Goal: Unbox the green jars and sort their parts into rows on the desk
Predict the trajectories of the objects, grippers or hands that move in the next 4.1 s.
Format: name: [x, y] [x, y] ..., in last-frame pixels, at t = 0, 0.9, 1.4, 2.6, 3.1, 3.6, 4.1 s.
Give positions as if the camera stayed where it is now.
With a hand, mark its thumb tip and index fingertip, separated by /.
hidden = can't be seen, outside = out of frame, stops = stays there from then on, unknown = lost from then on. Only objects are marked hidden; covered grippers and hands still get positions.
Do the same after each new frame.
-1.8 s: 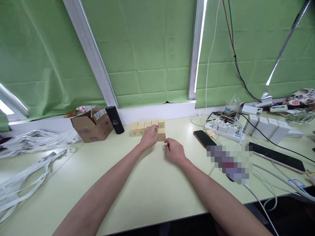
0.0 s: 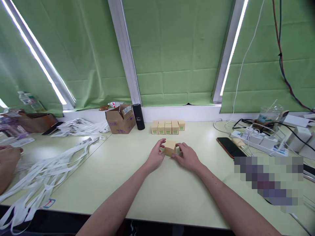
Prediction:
left hand: [164, 153]/[166, 140] [161, 157]/[163, 146] [170, 153]/[167, 144] [169, 155]/[174, 148] [171, 155]/[172, 145] [171, 155]/[175, 143] [169, 152]/[171, 138]
right hand: [173, 155]/[175, 148] [184, 151]/[180, 144] [179, 149]/[177, 143] [178, 154]/[175, 141] [185, 147]/[183, 139] [190, 147]/[181, 141] [183, 149]/[178, 148]

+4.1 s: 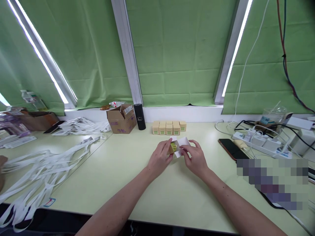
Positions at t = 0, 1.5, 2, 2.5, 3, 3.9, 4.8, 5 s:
small tan carton with green label: [174, 146] [162, 137] [165, 141] [174, 145] [178, 141] [174, 131] [174, 140] [175, 140]
green jar cap: [174, 147] [181, 151] [179, 153] stops
left hand: [170, 153]/[172, 138] [159, 139]/[157, 135] [163, 141]/[167, 140] [166, 142]/[170, 141] [175, 153]/[174, 139] [174, 140]/[170, 130] [172, 152]/[170, 137] [174, 152]/[171, 136]
right hand: [184, 150]/[179, 149] [185, 147]/[184, 150] [183, 148]/[180, 147] [176, 151]/[176, 147] [181, 146]/[181, 145] [178, 135]/[177, 133] [178, 142]/[176, 140] [180, 140]/[177, 140]

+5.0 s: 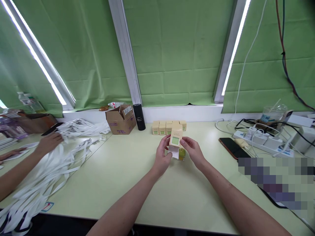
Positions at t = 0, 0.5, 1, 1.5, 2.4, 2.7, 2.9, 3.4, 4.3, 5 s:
small tan carton with green label: [175, 140] [175, 140] [176, 139] [178, 141] [168, 135] [153, 134] [149, 141] stops
green jar cap: [182, 153] [182, 153] [182, 153] [182, 153] [182, 153] [182, 153] [182, 153] [182, 153] [178, 151] [175, 145]
clear square jar base: [181, 158] [181, 158] [181, 158] [181, 158] [181, 158] [181, 158] [181, 158] [181, 158] [178, 156] [178, 148]
left hand: [174, 152]/[171, 136] [171, 148]/[174, 138] [178, 151]/[174, 137] [171, 142]/[173, 141] [159, 140]/[161, 140] [149, 136]/[147, 135] [145, 140]/[143, 139] [142, 138]/[139, 139] [176, 153]/[178, 146] [175, 150]/[174, 139]
right hand: [181, 139]/[178, 140] [180, 139]/[178, 141] [179, 140]/[175, 141] [182, 140]/[180, 139] [189, 138]/[189, 137] [189, 139]/[188, 140] [188, 140]/[187, 141] [188, 141]/[187, 143] [188, 143]/[186, 143] [178, 150]/[182, 142]

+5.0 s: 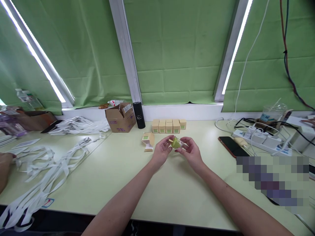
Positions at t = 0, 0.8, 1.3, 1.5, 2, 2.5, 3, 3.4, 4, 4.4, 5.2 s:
green jar cap: [175, 143] [174, 144] [174, 147] [173, 147] [162, 139] [164, 141] [165, 142] [165, 142] [170, 149] [173, 145] [174, 145]
clear square jar base: [178, 146] [178, 146] [178, 151] [178, 151] [180, 146] [188, 139] [196, 142] stops
white inner jar cup: hidden hidden hidden [176, 149] [166, 140] [167, 141] [168, 142] [168, 142] [174, 149] [178, 145] [178, 146]
left hand: [175, 148]/[173, 137] [171, 142]/[172, 142] [173, 143]/[171, 146] [172, 143]/[171, 145] [160, 137]/[160, 141] [162, 141]/[161, 142] [163, 143]/[163, 142] [164, 143]/[163, 143] [170, 150]/[169, 150] [171, 143]/[170, 141] [174, 145]/[175, 142]
right hand: [178, 148]/[182, 141] [182, 141]/[177, 146] [177, 147]/[174, 147] [176, 148]/[174, 146] [178, 151]/[181, 141] [187, 144]/[188, 135] [197, 144]/[197, 137] [197, 144]/[198, 135] [177, 152]/[172, 143] [178, 149]/[177, 143] [177, 149]/[176, 144]

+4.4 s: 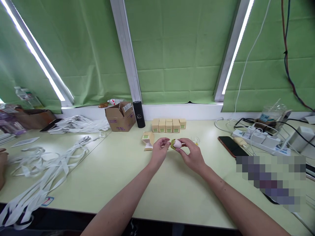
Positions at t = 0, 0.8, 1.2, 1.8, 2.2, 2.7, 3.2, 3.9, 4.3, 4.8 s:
green jar cap: [173, 144] [174, 144] [174, 144] [173, 144] [172, 144] [175, 145] [173, 142] [168, 139] stops
white inner jar cup: [178, 144] [178, 146] [178, 146] [177, 146] [176, 145] [180, 143] [187, 138] [187, 137] [184, 141] [182, 143]
left hand: [171, 142]/[169, 141] [174, 144]/[175, 142] [176, 147]/[176, 142] [174, 147]/[175, 143] [172, 146]/[174, 144] [179, 149]/[177, 141] [176, 146]/[173, 138] [171, 142]/[166, 134] stops
right hand: [178, 148]/[177, 142] [177, 148]/[176, 144] [178, 149]/[175, 143] [177, 147]/[174, 142] [177, 147]/[173, 142] [179, 145]/[177, 143] [192, 135]/[185, 138] [186, 141]/[189, 132] [187, 143]/[183, 140] [187, 145]/[182, 141]

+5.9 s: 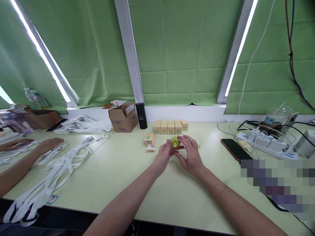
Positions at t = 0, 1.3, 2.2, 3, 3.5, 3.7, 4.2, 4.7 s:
green jar cap: [175, 142] [179, 148] stops
left hand: [170, 139]/[179, 143] [175, 147]/[176, 148] [177, 149]/[175, 140] stops
right hand: [177, 152]/[177, 139] [181, 152]/[178, 142] [180, 150]/[177, 139] [183, 150]/[179, 143] [184, 148]/[179, 149] stops

